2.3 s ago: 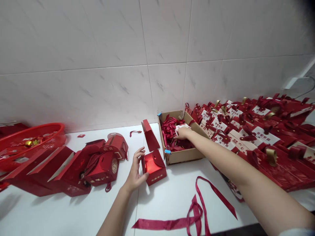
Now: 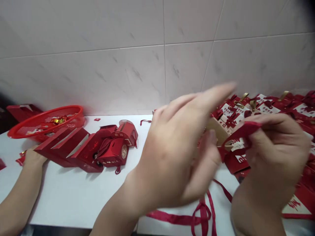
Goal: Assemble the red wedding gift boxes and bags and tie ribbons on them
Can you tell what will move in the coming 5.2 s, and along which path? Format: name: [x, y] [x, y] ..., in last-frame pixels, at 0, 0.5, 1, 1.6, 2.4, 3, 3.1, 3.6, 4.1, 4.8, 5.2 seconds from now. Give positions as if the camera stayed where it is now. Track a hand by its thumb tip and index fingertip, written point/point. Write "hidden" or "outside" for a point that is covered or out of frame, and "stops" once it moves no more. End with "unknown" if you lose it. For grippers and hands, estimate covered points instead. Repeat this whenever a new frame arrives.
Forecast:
small red square gift box: hidden [168, 172] [168, 172] [168, 172] [163, 167] [163, 167] [163, 167] [159, 172] [162, 169] [161, 177] [164, 191]
dark red satin ribbon: [241, 132] [192, 137] [189, 151] [179, 151] [175, 157] [172, 159] [172, 158] [162, 156] [169, 152] [177, 186] [184, 196]
right hand: [243, 127]/[244, 128] [205, 137]/[205, 138] [182, 156]/[179, 136] [172, 158]/[173, 158] [177, 155]/[188, 162] [175, 158]/[185, 166] [176, 159]/[184, 167] [162, 156]/[158, 153] [173, 157]/[171, 151] [159, 169]/[158, 170] [163, 176]/[161, 179]

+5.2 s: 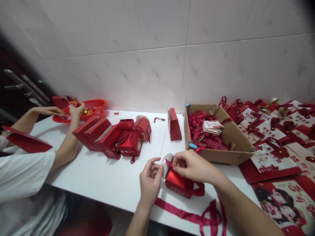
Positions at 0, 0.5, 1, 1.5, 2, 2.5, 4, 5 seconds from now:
small red square gift box: [179, 182] [180, 183] [180, 184] [182, 182] [185, 184] [185, 189] [179, 201] [179, 201]
dark red satin ribbon: [197, 191] [197, 194] [195, 194] [182, 178] [185, 177] [184, 182] [182, 164] [180, 164]
left hand: [164, 165]/[161, 161] [167, 169]/[165, 164] [172, 159]/[169, 168] [156, 143]/[152, 157] [152, 148]/[149, 144] [163, 139]/[157, 122] [195, 142]/[197, 139] [175, 134]/[183, 136]
right hand: [176, 169]/[175, 172] [176, 170]/[174, 173] [179, 167]/[175, 169] [199, 159]/[195, 159] [207, 155]/[205, 154] [212, 146]/[212, 137] [190, 147]/[186, 144] [191, 156]/[182, 161]

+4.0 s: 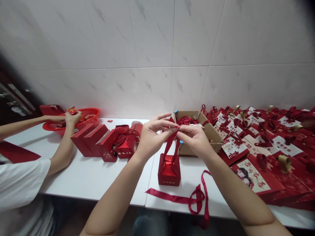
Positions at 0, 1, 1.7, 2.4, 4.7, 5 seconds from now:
small red square gift box: [169, 170] [169, 170] [169, 170] [175, 170] [177, 165] [176, 166]
dark red satin ribbon: [170, 143] [170, 146] [174, 140] [173, 158] stops
left hand: [177, 128]/[177, 127] [166, 127]/[171, 129] [164, 133]/[167, 132] [132, 157]/[129, 159] [135, 164]/[134, 161] [135, 165]/[134, 163]
right hand: [174, 133]/[173, 133] [176, 141]/[171, 144] [179, 138]/[175, 137] [215, 157]/[212, 156] [210, 161]/[211, 157] [210, 161]/[210, 159]

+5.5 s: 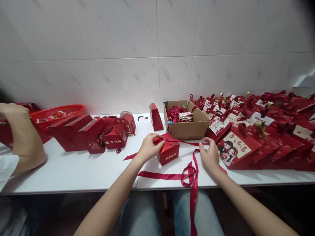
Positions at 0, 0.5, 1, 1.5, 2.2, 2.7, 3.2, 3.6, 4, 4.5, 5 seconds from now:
small red square gift box: [168, 149] [168, 143] [165, 143] [165, 142] [164, 140] [163, 140] [164, 141] [167, 141] [166, 141] [164, 142] [163, 143]
dark red satin ribbon: [169, 140] [169, 139] [168, 140] [167, 139] [165, 137] [162, 134] [165, 132] [166, 135] [166, 133] [166, 136] [165, 137]
left hand: [164, 140]/[163, 140] [166, 137]/[162, 139] [164, 138]/[159, 142] [162, 134]/[155, 142] [161, 136]/[151, 140] [159, 136]/[158, 133] [160, 137]/[160, 133] [162, 133]/[155, 143] [168, 128]/[163, 136] [159, 126]/[160, 126] [163, 137]/[160, 138]
right hand: [201, 142]/[203, 139] [173, 143]/[184, 143] [174, 141]/[181, 143] [172, 137]/[182, 141] [175, 137]/[182, 139] [162, 131]/[160, 135] [164, 129]/[164, 129] [168, 127]/[168, 130] [165, 138]/[164, 139] [163, 136]/[165, 142] [162, 134]/[168, 134]

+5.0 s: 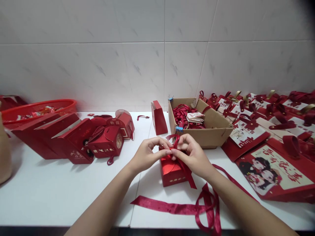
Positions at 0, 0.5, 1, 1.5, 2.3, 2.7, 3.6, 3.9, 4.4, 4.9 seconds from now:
small red square gift box: [174, 168] [175, 169] [175, 169] [174, 169] [175, 170] [175, 172] [180, 175] [180, 173] [180, 173] [177, 174]
dark red satin ribbon: [175, 152] [175, 152] [173, 153] [173, 152] [176, 158] [175, 157] [182, 167] [178, 161] [176, 162] [172, 160]
left hand: [171, 151]/[168, 153] [171, 154]/[171, 153] [169, 150]/[171, 150] [169, 150]/[174, 152] [172, 154]/[171, 157] [171, 156]/[169, 153] [179, 163]/[180, 159] [175, 151]/[176, 151] [174, 152]/[173, 149] [172, 148]/[171, 147]
right hand: [171, 149]/[179, 146] [173, 152]/[178, 151] [176, 152]/[170, 149] [174, 151]/[173, 160] [180, 145]/[177, 152] [182, 153]/[179, 150] [186, 164]/[185, 164] [188, 153]/[181, 159] [191, 156]/[177, 159] [194, 160]/[175, 164]

